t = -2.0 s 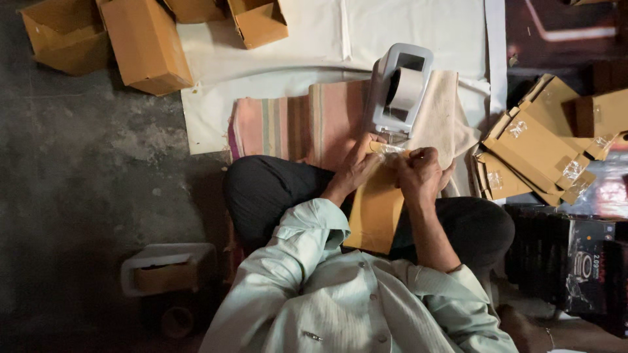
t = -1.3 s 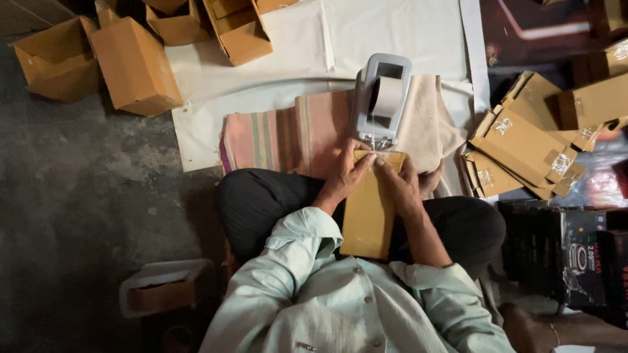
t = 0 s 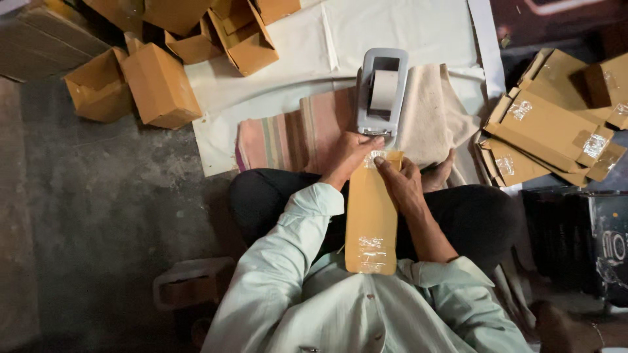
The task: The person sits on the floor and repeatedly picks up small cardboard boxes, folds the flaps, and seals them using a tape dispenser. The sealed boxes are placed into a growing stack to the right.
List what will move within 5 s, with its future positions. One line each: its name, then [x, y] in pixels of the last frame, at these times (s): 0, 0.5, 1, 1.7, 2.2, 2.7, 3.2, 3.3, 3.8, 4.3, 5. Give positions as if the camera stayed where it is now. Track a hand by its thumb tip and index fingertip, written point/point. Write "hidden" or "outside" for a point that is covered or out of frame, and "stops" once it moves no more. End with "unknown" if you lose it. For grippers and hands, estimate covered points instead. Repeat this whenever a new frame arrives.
small flat brown cardboard box: [374, 213] [374, 220] [376, 224] [379, 198] [379, 183] [381, 174] [379, 177] [378, 175] [376, 182] stops
left hand: [378, 141]/[377, 149] [371, 166]/[373, 155] [386, 194]/[374, 172] [321, 182]/[326, 184] [328, 169]/[323, 164] [328, 170]/[325, 166] [330, 164]/[330, 164] [329, 165]/[329, 164] [331, 165]/[333, 164] stops
right hand: [381, 163]/[381, 163] [376, 186]/[392, 172] [368, 207]/[382, 176] [418, 191]/[431, 183] [416, 168]/[450, 163] [422, 166]/[443, 156] [429, 166]/[423, 160] [434, 165]/[425, 165] [419, 168]/[417, 164] [404, 170]/[422, 167] [408, 165]/[426, 145]

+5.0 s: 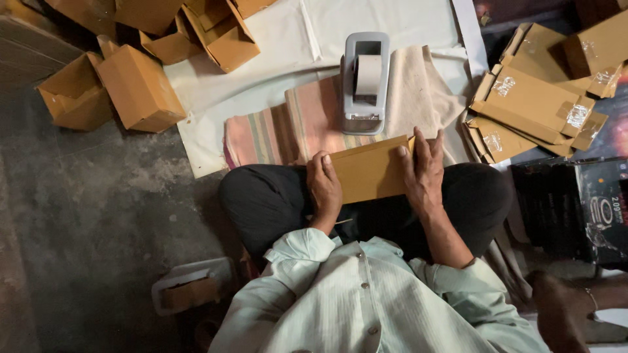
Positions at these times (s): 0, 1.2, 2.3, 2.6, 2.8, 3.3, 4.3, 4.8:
small flat brown cardboard box: [370, 171] [370, 160] [361, 170] [372, 159] [374, 154] [367, 157] [374, 156] [369, 158]
left hand: [327, 156]/[327, 152] [364, 167]/[331, 130] [356, 203]/[357, 147] [374, 190]/[374, 130] [390, 187]/[380, 121] [402, 184]/[405, 116] [363, 185]/[337, 138] [358, 188]/[339, 138]
right hand: [402, 150]/[418, 128] [413, 134]/[405, 131] [389, 147]/[388, 136] [403, 137]/[403, 126] [406, 134]/[404, 123] [409, 134]/[407, 122] [401, 144]/[406, 119] [390, 153]/[398, 122]

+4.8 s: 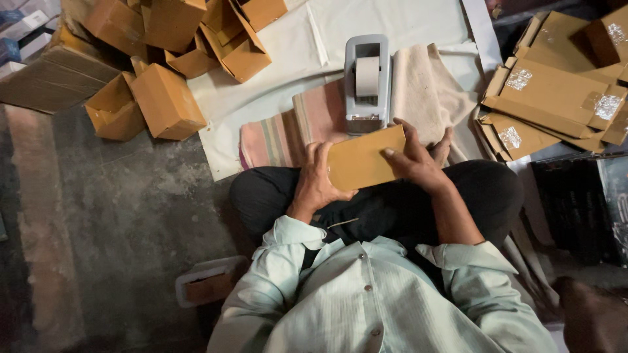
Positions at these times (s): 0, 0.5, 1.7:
left hand: [356, 190]/[335, 141] [353, 159]/[319, 141] [334, 140]/[333, 139]
right hand: [387, 154]/[394, 123] [386, 146]/[393, 123] [414, 141]/[413, 132]

